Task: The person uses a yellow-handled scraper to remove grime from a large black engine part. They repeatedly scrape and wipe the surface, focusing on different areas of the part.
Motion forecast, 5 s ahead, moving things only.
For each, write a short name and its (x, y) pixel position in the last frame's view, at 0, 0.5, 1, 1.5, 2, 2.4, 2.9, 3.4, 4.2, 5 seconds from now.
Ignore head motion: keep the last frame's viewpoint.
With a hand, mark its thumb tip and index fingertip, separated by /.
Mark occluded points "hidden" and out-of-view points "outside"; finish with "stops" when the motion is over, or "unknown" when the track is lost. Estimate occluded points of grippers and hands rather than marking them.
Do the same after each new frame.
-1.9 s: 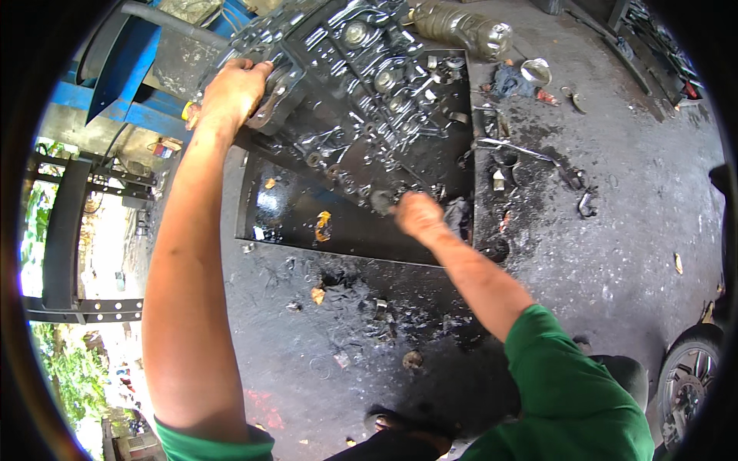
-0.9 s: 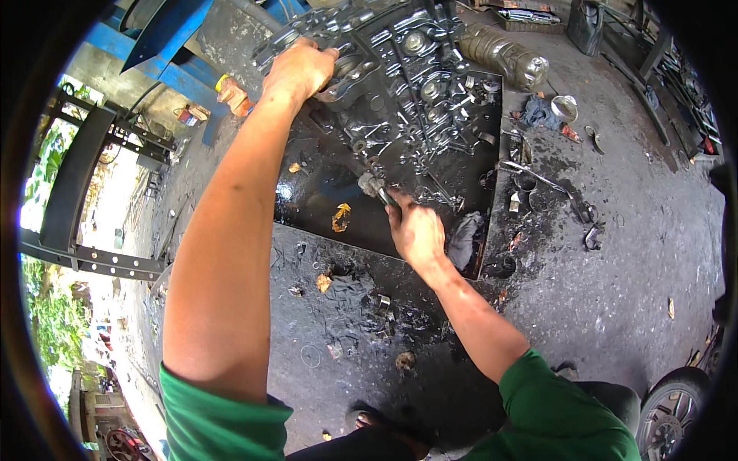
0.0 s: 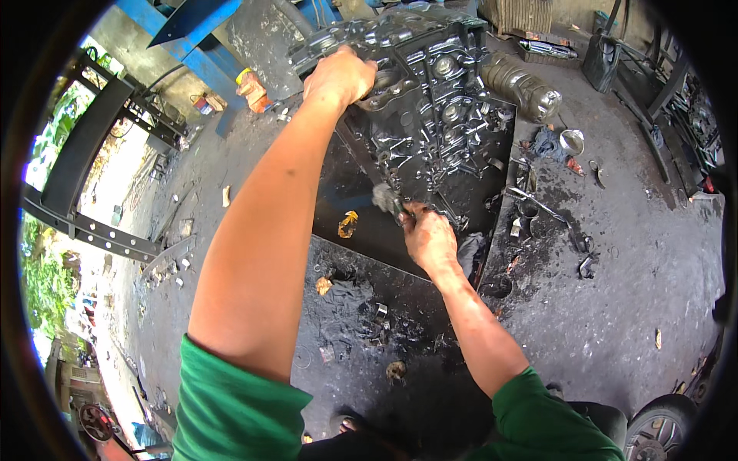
yellow-handled cleaning brush: (398, 210) (363, 146) (383, 164) (412, 199) (393, 151) (417, 144) (457, 164) (406, 254) hidden (383, 186)
left hand: (368, 64)/(345, 55) (368, 63)/(346, 55) (369, 63)/(343, 56) (371, 64)/(344, 58) (369, 64)/(343, 57) (375, 77)/(351, 60) (385, 70)/(357, 71) (385, 67)/(355, 71) (378, 64)/(345, 67) (375, 65)/(341, 67)
right hand: (403, 213)/(408, 205) (381, 173)/(385, 156) (392, 181)/(395, 167) (415, 214)/(418, 204) (408, 167)/(399, 156) (428, 145)/(420, 143) (468, 161)/(480, 167) (408, 260)/(414, 250) (411, 181)/(413, 177) (380, 191)/(387, 197)

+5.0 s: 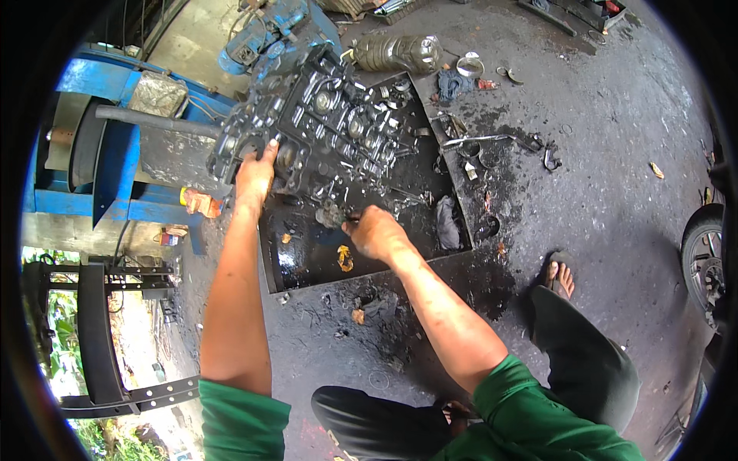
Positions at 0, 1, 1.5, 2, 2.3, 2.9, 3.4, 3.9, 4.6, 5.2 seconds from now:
yellow-handled cleaning brush: (345, 219) (338, 215) (417, 256) (419, 254) (419, 254) (419, 252) (406, 248) (413, 132) (258, 157) (262, 152)
left hand: (274, 140)/(252, 155) (276, 143)/(261, 156) (279, 139)/(260, 154) (278, 139)/(262, 156) (277, 140)/(261, 154) (264, 158)/(260, 165) (255, 167)/(255, 175) (256, 196)/(272, 190) (263, 192)/(279, 182) (259, 190)/(277, 177)
right hand: (343, 228)/(353, 227) (353, 225)/(351, 211) (422, 247)/(427, 239) (446, 225)/(444, 215) (426, 248)/(428, 243) (428, 249)/(427, 244) (401, 252)/(398, 241) (396, 136)/(397, 134) (258, 177)/(254, 175) (255, 174)/(256, 169)

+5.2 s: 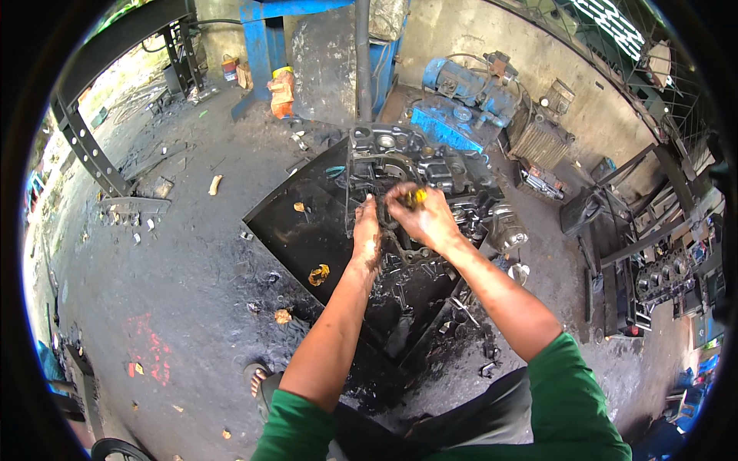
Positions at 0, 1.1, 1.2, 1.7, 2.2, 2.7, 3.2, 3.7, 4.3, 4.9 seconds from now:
yellow-handled cleaning brush: (411, 199) (424, 230) (424, 225) (459, 225) (445, 213) (444, 199) (448, 163) (445, 159) (423, 185) (426, 159)
left hand: (364, 196)/(375, 199) (370, 197)/(381, 197) (370, 197)/(380, 197) (374, 199)/(379, 198) stops
right hand: (396, 209)/(396, 202) (400, 232)/(397, 227) (400, 230)/(397, 227) (431, 230)/(428, 226) (435, 230)/(419, 217) (427, 207)/(430, 204) (430, 165)/(435, 170) (430, 167)/(440, 173) (412, 178)/(419, 178) (413, 163)/(426, 168)

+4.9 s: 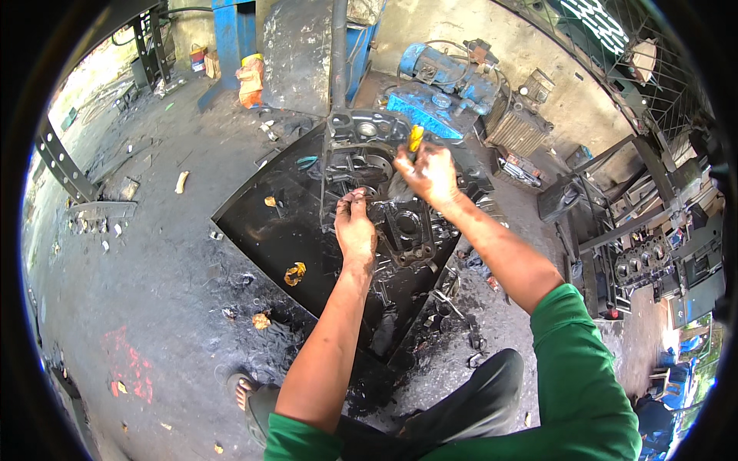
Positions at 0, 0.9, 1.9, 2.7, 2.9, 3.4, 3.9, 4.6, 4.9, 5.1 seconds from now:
yellow-handled cleaning brush: (412, 149) (389, 132) (394, 134) (496, 258) (394, 318) (365, 336) (498, 215) (420, 184) (437, 160) (412, 167)
left hand: (358, 194)/(363, 191) (358, 206)/(356, 198) (364, 205)/(359, 199) (351, 205)/(353, 196) (346, 202)/(350, 194) (340, 201)/(347, 194) (367, 214)/(357, 188) (376, 210)/(352, 187) (376, 211)/(358, 185) (377, 212)/(360, 185)
right hand: (399, 153)/(412, 159) (390, 146)/(395, 139) (380, 143)/(391, 132) (483, 247)/(479, 248) (387, 314)/(388, 312) (358, 339)/(361, 331) (478, 199)/(476, 206) (417, 175)/(431, 172) (422, 160)/(436, 162) (416, 174)/(434, 167)

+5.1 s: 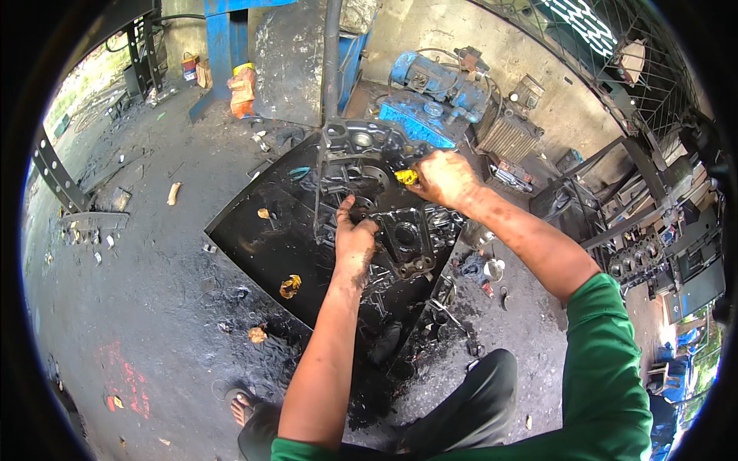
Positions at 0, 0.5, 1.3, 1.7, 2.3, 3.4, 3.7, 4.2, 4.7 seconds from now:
yellow-handled cleaning brush: (408, 177) (480, 150) (496, 175) (491, 191) (491, 169) (488, 156) (492, 159) (471, 156) (445, 139)
right hand: (412, 184)/(429, 177) (462, 146)/(468, 156) (482, 158)/(485, 169) (476, 178)/(482, 185) (475, 163)/(482, 167) (473, 136)/(475, 149) (476, 144)/(475, 153) (453, 141)/(455, 141) (447, 146)/(460, 140)

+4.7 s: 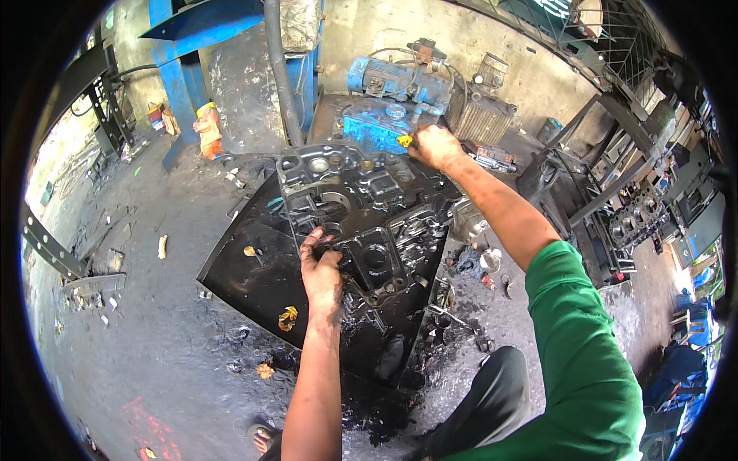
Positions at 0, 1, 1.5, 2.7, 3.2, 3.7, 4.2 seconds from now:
yellow-handled cleaning brush: (407, 142) (443, 155) (428, 146) (487, 227) (354, 364) (440, 309) (417, 190)
right hand: (410, 149)/(424, 139) (417, 157)/(418, 153) (414, 151)/(418, 148) (468, 225)/(467, 220) (351, 364)/(349, 357) (421, 311)/(420, 308) (395, 191)/(394, 182)

